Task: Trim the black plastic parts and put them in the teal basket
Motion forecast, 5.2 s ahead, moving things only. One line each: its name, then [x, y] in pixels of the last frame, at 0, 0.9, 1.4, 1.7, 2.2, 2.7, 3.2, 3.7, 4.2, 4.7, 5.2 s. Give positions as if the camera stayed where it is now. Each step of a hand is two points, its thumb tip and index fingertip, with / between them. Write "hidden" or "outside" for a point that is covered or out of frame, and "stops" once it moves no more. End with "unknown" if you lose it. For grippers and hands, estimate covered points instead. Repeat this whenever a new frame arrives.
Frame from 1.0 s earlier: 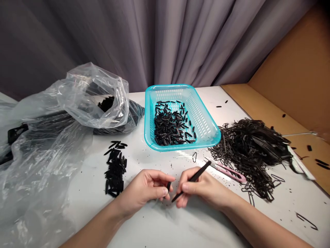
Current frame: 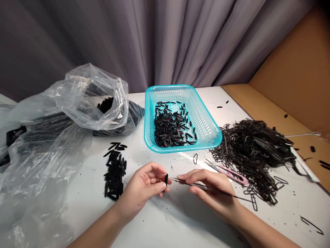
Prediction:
black tweezers: [210, 189] [211, 194] [205, 182] [204, 176] [199, 190] [177, 190] stops
pink thread snips: [229, 173] [229, 173] [229, 173] [229, 173] [229, 173] [229, 173] [226, 172] [216, 178] [185, 180] stops
small black plastic part: [166, 180] [167, 184] [166, 186] [169, 186] [165, 181] [162, 176] stops
left hand: [168, 184]/[165, 176] [168, 188]/[171, 180] [168, 189]/[171, 183] [170, 191]/[174, 183] [170, 188]/[173, 176] [165, 176]/[169, 173] [163, 177]/[161, 176] stops
right hand: [190, 191]/[187, 186] [188, 199]/[184, 193] [187, 187]/[185, 186] [188, 177]/[187, 179] [192, 183]/[187, 183] [183, 183]/[172, 171] [220, 169]/[222, 168] [217, 180]/[207, 171] [186, 183]/[179, 172] [185, 183]/[177, 172] [185, 186]/[177, 173]

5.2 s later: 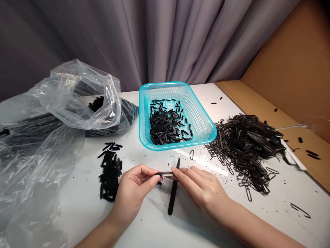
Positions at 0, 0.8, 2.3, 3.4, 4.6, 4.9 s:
right hand: [182, 182]/[173, 170] [184, 184]/[173, 170] [185, 182]/[176, 169] [188, 186]/[176, 173] stops

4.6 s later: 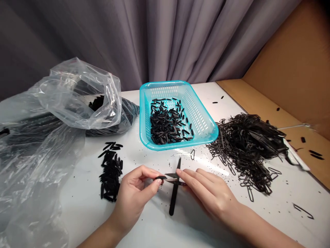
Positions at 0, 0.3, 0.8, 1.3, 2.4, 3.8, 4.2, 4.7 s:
small black plastic part: [161, 178] [161, 178] [160, 178] [160, 178] [162, 182] stops
right hand: [189, 185]/[179, 172] [188, 185]/[178, 173] [190, 188]/[177, 175] [189, 189]/[178, 176] [188, 189]/[177, 177] [189, 190]/[176, 181] [190, 188]/[177, 179] [188, 189]/[177, 177]

